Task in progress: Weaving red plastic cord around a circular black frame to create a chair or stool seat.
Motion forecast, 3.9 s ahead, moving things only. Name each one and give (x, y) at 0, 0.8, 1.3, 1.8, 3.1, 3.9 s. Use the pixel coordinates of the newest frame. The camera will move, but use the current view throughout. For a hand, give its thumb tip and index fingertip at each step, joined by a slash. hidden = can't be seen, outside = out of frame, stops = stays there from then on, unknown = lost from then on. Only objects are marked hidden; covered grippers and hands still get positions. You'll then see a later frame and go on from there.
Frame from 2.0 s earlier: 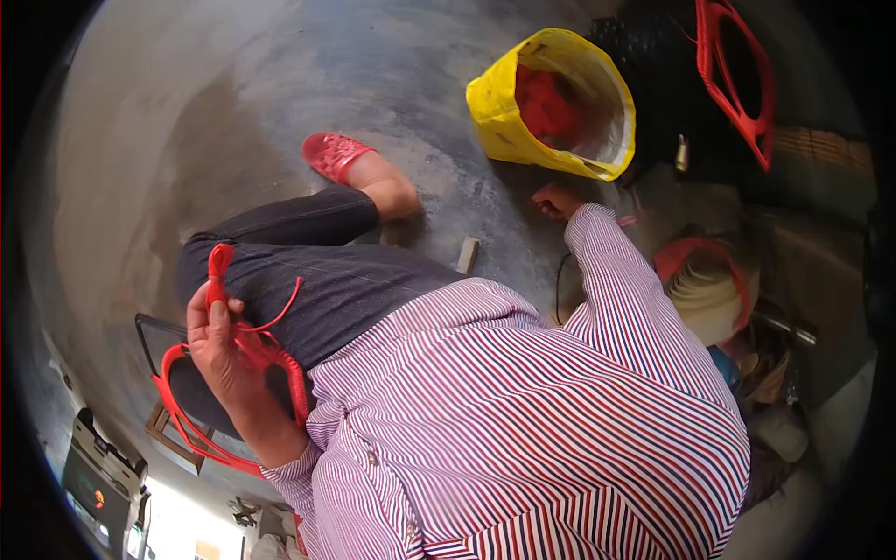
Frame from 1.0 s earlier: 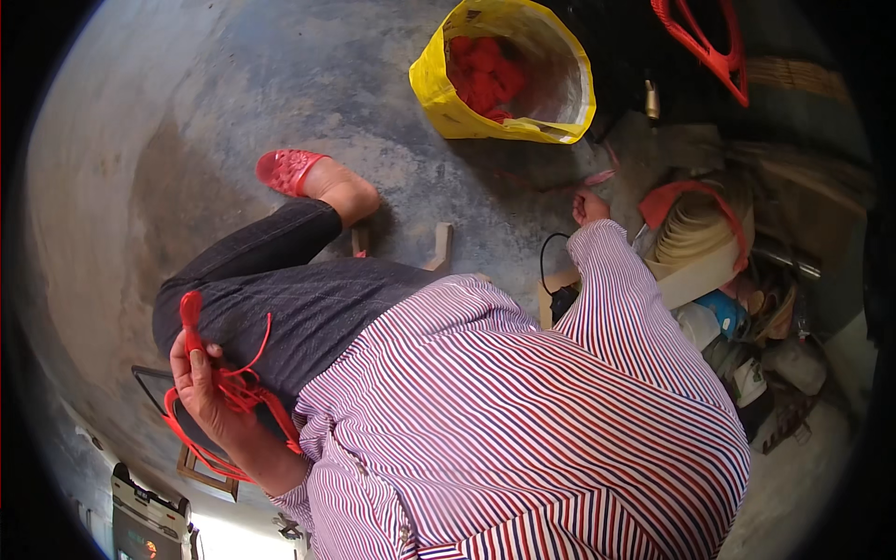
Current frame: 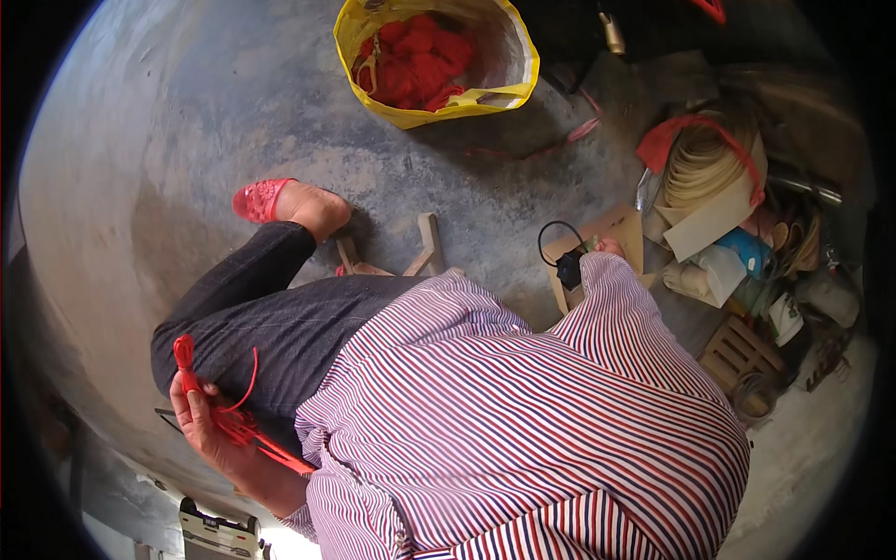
bundle of red plastic cord: (207, 399) (207, 406) (211, 406) (210, 402) (232, 432) (233, 474)
left hand: (192, 394)/(182, 370) (190, 397)/(183, 379) (189, 394)/(182, 378) (190, 394)/(183, 378) (214, 431)/(206, 412) (223, 481)/(212, 466)
right hand: (596, 227)/(594, 233) (563, 208)/(561, 213) (549, 187)/(548, 192) (521, 138)/(518, 141) (346, 158)/(348, 157) (43, 295)/(42, 279)

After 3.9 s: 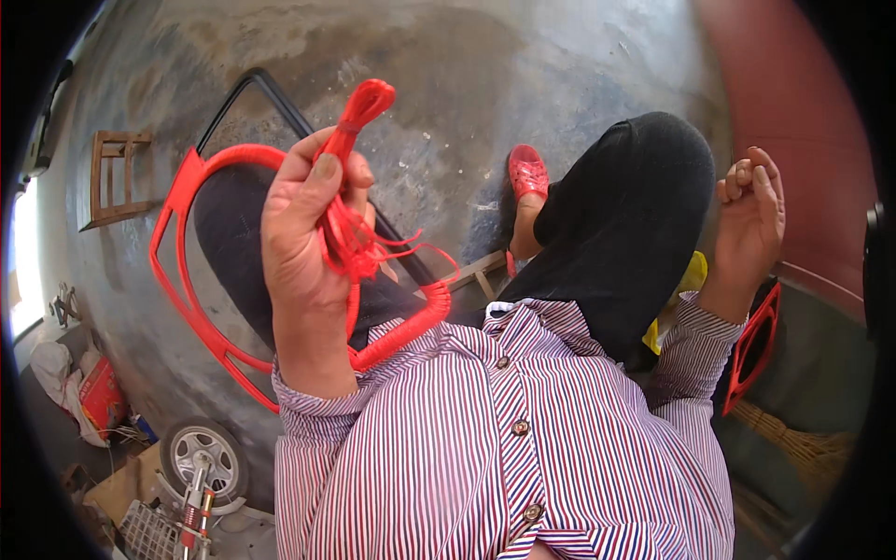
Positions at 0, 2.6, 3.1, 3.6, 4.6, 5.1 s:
bundle of red plastic cord: (344, 189) (422, 177) (421, 179) (399, 178) (524, 119) (457, 210)
left hand: (322, 159)/(341, 132) (420, 164)/(429, 134) (417, 166)/(426, 136) (400, 169)/(407, 133) (316, 231)/(299, 200) (346, 218)/(360, 219)

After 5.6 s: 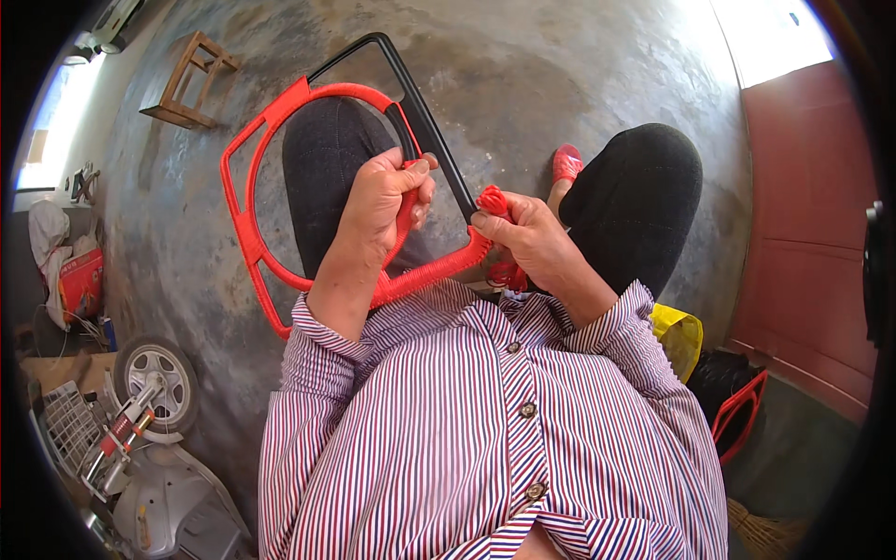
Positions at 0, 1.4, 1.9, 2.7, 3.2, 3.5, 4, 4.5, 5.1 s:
bundle of red plastic cord: (498, 238) (573, 241) (537, 277) (560, 268) (568, 273) (558, 263) (541, 229) (542, 230) (536, 226)
black seat frame partly wrapped in red cord: (343, 192) (399, 205) (399, 204) (373, 199) (431, 189) (408, 194) (370, 199) (366, 203) (363, 203)
left hand: (423, 160)/(431, 165) (527, 213)/(520, 220) (526, 210)/(530, 217) (487, 194)/(491, 205) (251, 206)/(260, 204) (324, 266)/(319, 260) stops
right hand: (474, 216)/(473, 227) (555, 238)/(550, 242) (528, 240)/(526, 242) (553, 239)/(527, 236) (566, 254)/(562, 248) (557, 249)/(556, 243) (513, 239)/(519, 239) (512, 238)/(522, 238) (508, 231)/(514, 235)

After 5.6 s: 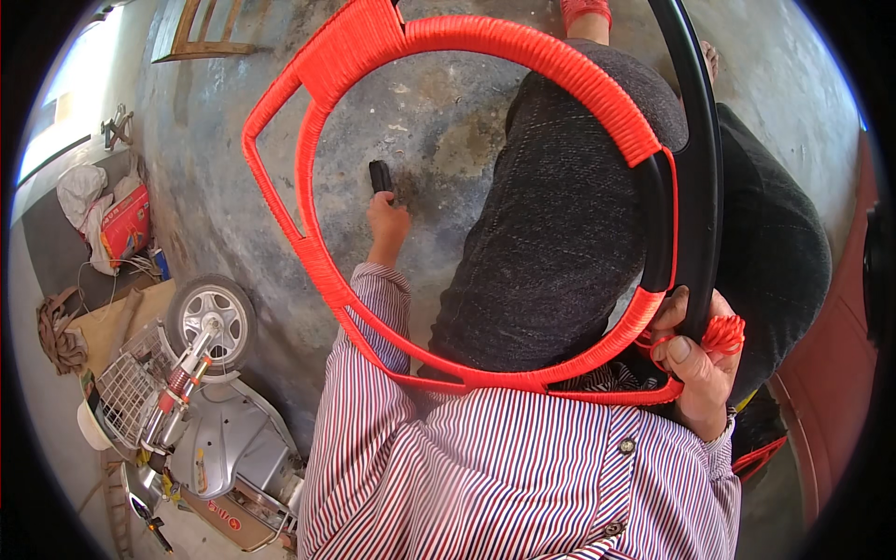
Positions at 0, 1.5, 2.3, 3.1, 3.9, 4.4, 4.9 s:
bundle of red plastic cord: (697, 336) (692, 329) (685, 312) stops
black seat frame partly wrapped in red cord: (483, 207) (481, 204) (463, 207) stops
black plastic case: (381, 181) (424, 157) (415, 190) (417, 211) (415, 180) (435, 184) (411, 182)
left hand: (403, 207)/(391, 197) (423, 204)/(415, 189) (404, 231)/(396, 213) (397, 235)/(401, 216) (404, 217)/(401, 200) (418, 224)/(412, 207) (400, 222)/(397, 204)
right hand: (672, 342)/(666, 316) (675, 334)/(666, 310) (680, 305)/(666, 294) (678, 298)/(667, 287) (682, 297)/(668, 287) unknown

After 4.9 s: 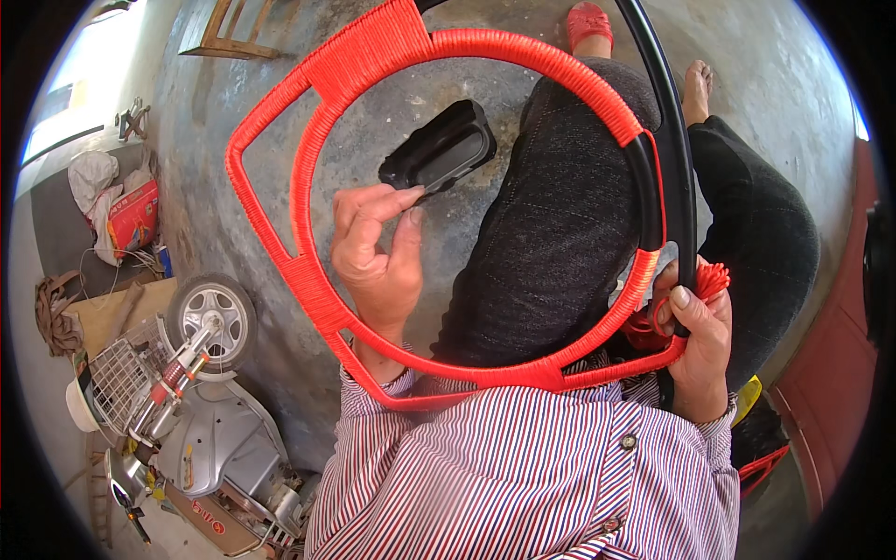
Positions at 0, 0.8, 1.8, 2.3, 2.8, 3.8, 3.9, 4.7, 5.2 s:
bundle of red plastic cord: (680, 302) (681, 298) (686, 282) (678, 281) (649, 328) (651, 326) (652, 325) (645, 321) (681, 338)
black seat frame partly wrapped in red cord: (473, 206) (476, 204) (494, 194) (525, 195) (537, 234) (536, 239) (537, 237) (551, 253) (580, 285)
black plastic case: (438, 151) (417, 148) (404, 199) stops
left hand: (414, 214)/(413, 194) (394, 216)/(412, 189) (397, 221)/(397, 213) (426, 233)/(424, 227) (433, 238)/(433, 231) (419, 261)/(431, 255) (419, 259)/(432, 253) (394, 281)/(416, 279) (329, 228)/(376, 217)
right hand: (679, 284)/(666, 280) (680, 282)/(669, 274) (684, 275)/(669, 266) (653, 278)/(653, 286) (617, 333)/(622, 335) (618, 329)/(622, 332) (619, 328)/(623, 332) (616, 329)/(620, 329) (668, 333)/(665, 334)

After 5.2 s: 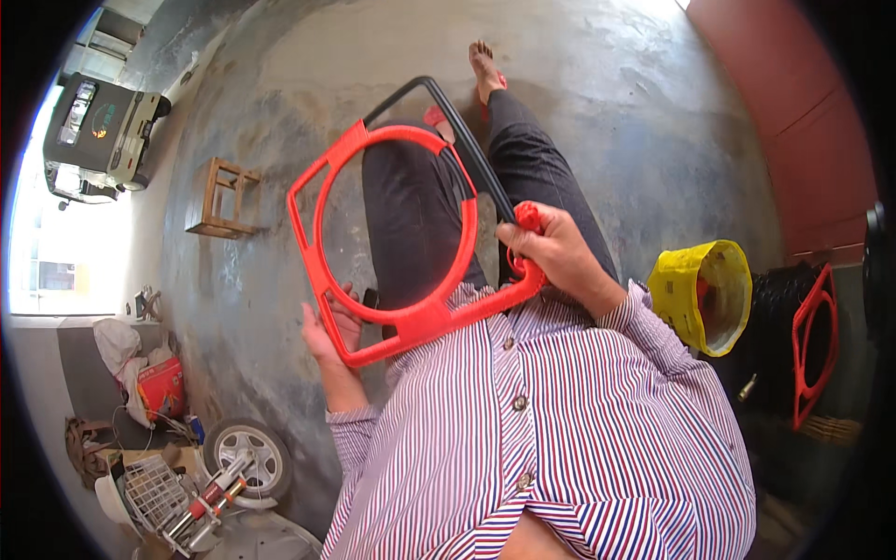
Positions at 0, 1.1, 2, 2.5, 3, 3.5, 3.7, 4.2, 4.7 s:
bundle of red plastic cord: (524, 232) (636, 220) (646, 204) (643, 191) (632, 263) (635, 252) (638, 225) (574, 143) (514, 163)
black seat frame partly wrapped in red cord: (403, 227) (530, 162) (548, 150) (548, 125) (548, 144) (539, 141) (538, 138) (526, 84) (526, 84)
left hand: (305, 303)/(331, 286) (573, 228)/(559, 210) (546, 167)/(540, 169) (581, 191)/(578, 186) (578, 225)/(575, 216) (568, 193)/(572, 201) (557, 188)/(561, 190) (580, 145)/(583, 128) (505, 164)/(511, 148)
right hand: (502, 232)/(511, 240) (629, 193)/(624, 205) (640, 171)/(638, 183) (642, 173)/(638, 167) (634, 251)/(632, 241) (627, 223)/(619, 222) (646, 181)/(626, 185) (592, 130)/(559, 113) (594, 159)/(585, 157)

